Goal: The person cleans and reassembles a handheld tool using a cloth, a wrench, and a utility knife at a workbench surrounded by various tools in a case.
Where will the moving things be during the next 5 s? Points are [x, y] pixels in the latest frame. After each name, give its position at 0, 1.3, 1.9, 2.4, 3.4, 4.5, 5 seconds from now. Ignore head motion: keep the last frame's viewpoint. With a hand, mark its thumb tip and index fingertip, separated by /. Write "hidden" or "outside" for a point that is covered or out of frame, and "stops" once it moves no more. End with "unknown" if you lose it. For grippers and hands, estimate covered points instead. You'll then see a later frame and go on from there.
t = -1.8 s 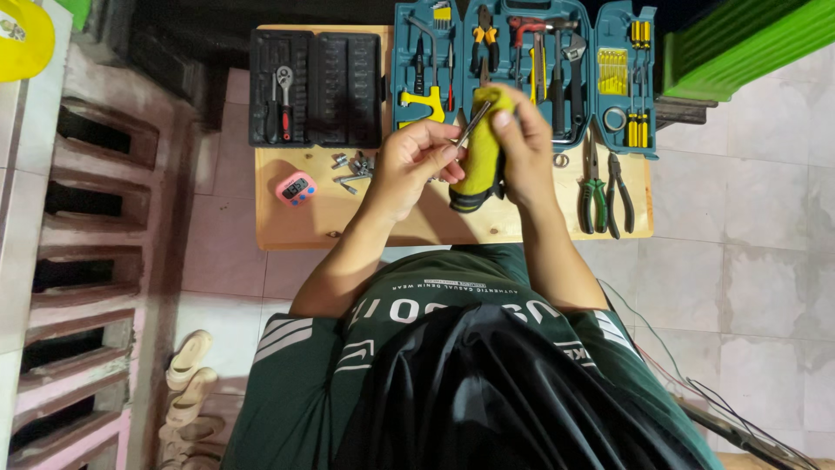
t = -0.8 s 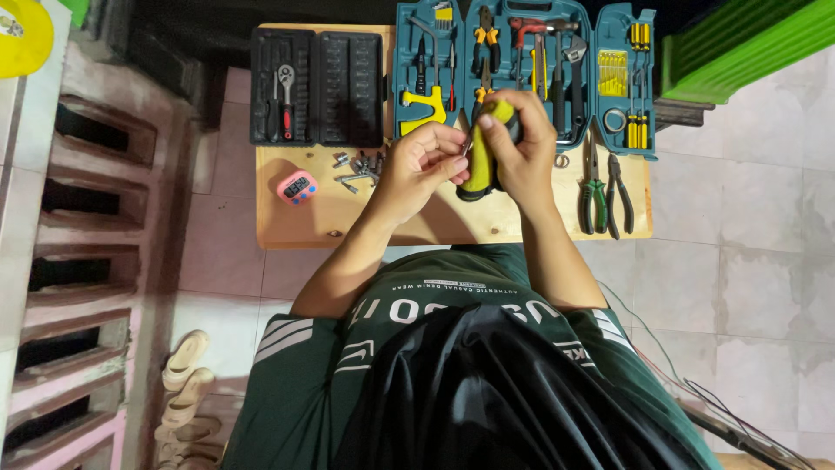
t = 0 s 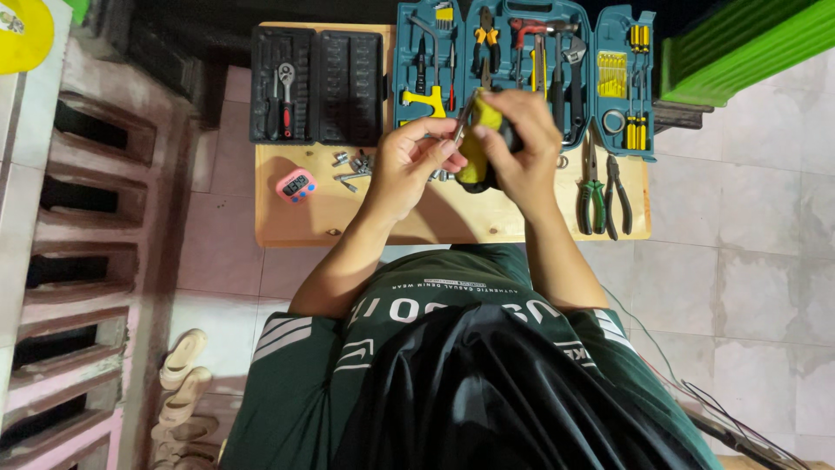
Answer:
yellow and grey cloth: [480, 144] [459, 160] [453, 157] [445, 177] [458, 194] [454, 186] [460, 186]
short steel extension bar: [463, 124] [436, 115] [428, 118] [432, 121] [437, 134] [436, 121] [442, 131]
left hand: [451, 143]/[458, 128] [436, 129]/[447, 103] [436, 128]/[445, 115] [436, 130]/[444, 115] [439, 144]/[449, 132] [442, 133]/[450, 123] [447, 137]/[448, 127]
right hand: [482, 126]/[491, 97] [449, 161]/[452, 130] [444, 155]/[449, 126] [441, 148]/[456, 127] [449, 160]/[449, 136] [455, 148]/[460, 133] [457, 141]/[459, 133]

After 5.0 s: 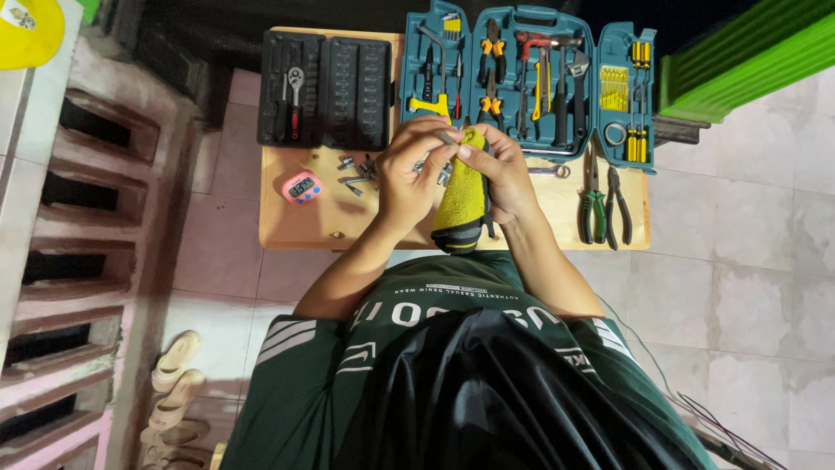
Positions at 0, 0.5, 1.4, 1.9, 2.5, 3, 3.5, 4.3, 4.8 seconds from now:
yellow and grey cloth: [463, 193] [462, 191] [476, 148] [474, 155] [466, 149] [481, 136] [481, 137] [486, 146] [445, 176]
short steel extension bar: [447, 138] [442, 138] [443, 121] [464, 139] [453, 129] [457, 137] [456, 138] [449, 132] [437, 123]
left hand: [453, 145]/[454, 135] [446, 143]/[452, 132] [444, 138]/[457, 128] [458, 154]/[460, 145] [443, 146]/[449, 138] [446, 151]/[454, 141] [450, 152]/[450, 140] [448, 151]/[456, 140] [436, 137]/[425, 127]
right hand: [461, 149]/[463, 141] [466, 144]/[463, 136] [496, 129]/[502, 89] [478, 124]/[484, 111] [464, 160]/[458, 141] [475, 145]/[474, 118] [474, 148]/[469, 123] [505, 109]/[506, 90] [441, 156]/[444, 123]

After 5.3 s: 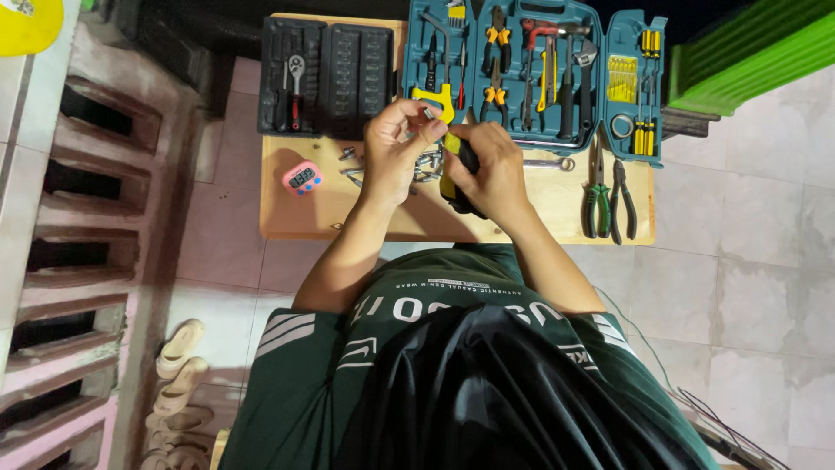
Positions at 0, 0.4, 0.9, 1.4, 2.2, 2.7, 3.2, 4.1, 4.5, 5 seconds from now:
yellow and grey cloth: [455, 172] [456, 186] [463, 187] [483, 188] [494, 188] [610, 175] [618, 160] [605, 158] [603, 156] [585, 155]
short steel extension bar: [433, 121] [431, 123] [460, 131] [473, 149] [468, 142] [472, 117] [481, 143] [482, 148] hidden hidden
left hand: [442, 126]/[435, 115] [430, 122]/[428, 104] [459, 138]/[460, 120] [460, 177]/[474, 170] [469, 145]/[473, 138] [477, 117]/[481, 102] [470, 143]/[479, 139] [468, 143]/[478, 143] [464, 147]/[473, 148] [457, 159]/[462, 156]
right hand: [447, 155]/[454, 134] [444, 162]/[446, 138] [454, 153]/[459, 142] [480, 156]/[486, 147] [485, 170]/[495, 156] [625, 147]/[631, 140] [634, 130]/[643, 123] [616, 130]/[627, 121] [615, 128]/[623, 119] [600, 124]/[609, 115]

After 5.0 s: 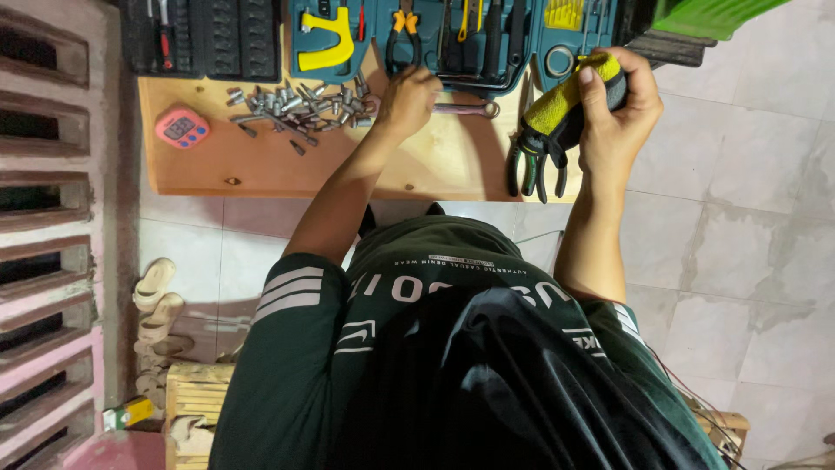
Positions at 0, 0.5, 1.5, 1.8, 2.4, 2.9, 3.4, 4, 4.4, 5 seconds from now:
yellow and grey cloth: [565, 107] [566, 112] [513, 67] [556, 35] [523, 30] [487, 64] [455, 88] [436, 131] [466, 134] [490, 125]
long steel combination wrench: [437, 108] [446, 111] [492, 108] [476, 69] [469, 60] [488, 43] outside [321, 64] [324, 62] [320, 56]
left hand: [430, 96]/[436, 93] [430, 116]/[437, 104] [459, 123]/[468, 115] [433, 109]/[438, 94] [420, 105]/[427, 83] [428, 107]/[439, 74] [442, 98]/[446, 80] [246, 38]/[315, 48] [202, 13]/[283, 35] [171, 32]/[254, 33]
right hand: [586, 69]/[599, 58] [587, 73]/[600, 62] [498, 72]/[509, 59] [599, 2]/outside [554, 3]/outside [508, 4]/outside [455, 59]/[464, 18] [428, 116]/[432, 74] [455, 116]/[455, 77] [496, 91]/[492, 54]

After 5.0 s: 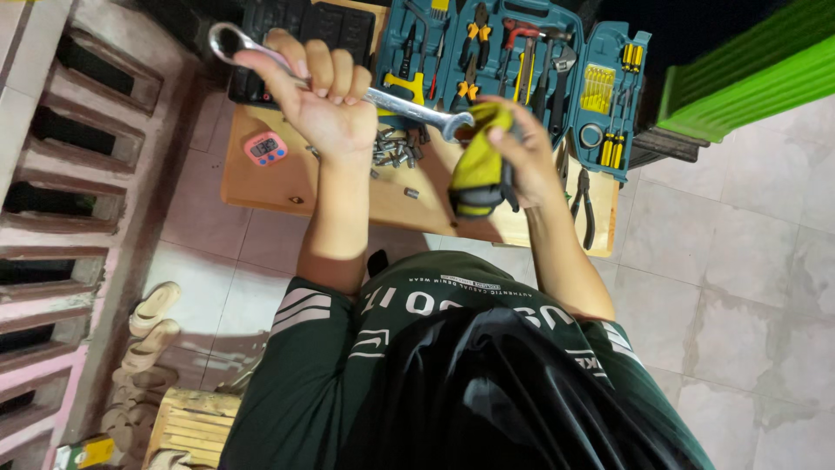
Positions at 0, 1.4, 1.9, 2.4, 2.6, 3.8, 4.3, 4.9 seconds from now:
yellow and grey cloth: [483, 162] [527, 92] [549, 97] [546, 99] [546, 100] [550, 100] [544, 73] [514, 91]
long steel combination wrench: [350, 89] [500, 101] [509, 107] [502, 112] [501, 111] [481, 80] [497, 96] [491, 91]
left hand: [239, 67]/[301, 73] [494, 166]/[470, 97] [474, 176]/[492, 147] [463, 161]/[471, 130] [456, 154]/[466, 123] [446, 135]/[468, 110] [452, 149]/[463, 111] [446, 137]/[454, 128]
right hand: [487, 133]/[485, 107] [549, 51]/[581, 11] [576, 50]/[598, 8] [580, 57]/[583, 56] [575, 56]/[582, 48] [584, 67]/[583, 27] [582, 10]/outside [529, 47]/[526, 33]

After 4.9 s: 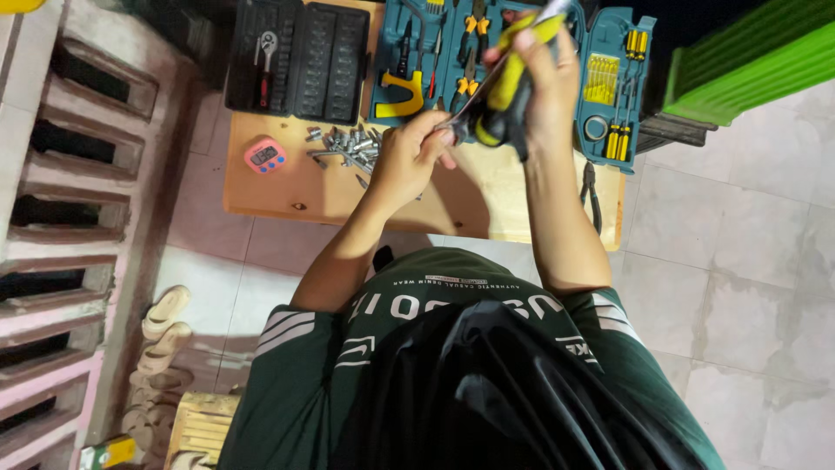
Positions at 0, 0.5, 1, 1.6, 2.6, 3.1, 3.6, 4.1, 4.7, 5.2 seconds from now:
yellow and grey cloth: [510, 84] [439, 126] [445, 169] [441, 158] [432, 182] [439, 151] [502, 100] [542, 45] [549, 117] [605, 147]
long steel combination wrench: [487, 85] [392, 87] [333, 99] [323, 51] [311, 60] [341, 40] [397, 38] [486, 101] [507, 122] [562, 148]
left hand: [443, 134]/[452, 124] [408, 87]/[379, 48] [261, 75]/[306, 81] [348, 68]/[356, 51] [320, 73]/[356, 92] [362, 71]/[395, 51] [399, 87]/[428, 71] [462, 162]/[474, 118] [473, 175]/[494, 158] [535, 197]/[545, 178]
right hand: [523, 37]/[520, 23] [437, 130]/[434, 98] [426, 155]/[420, 123] [430, 143]/[429, 103] [416, 150]/[411, 129] [436, 128]/[445, 105] [507, 86]/[526, 57] [552, 19]/outside [573, 78]/[579, 59] [636, 97]/[641, 102]

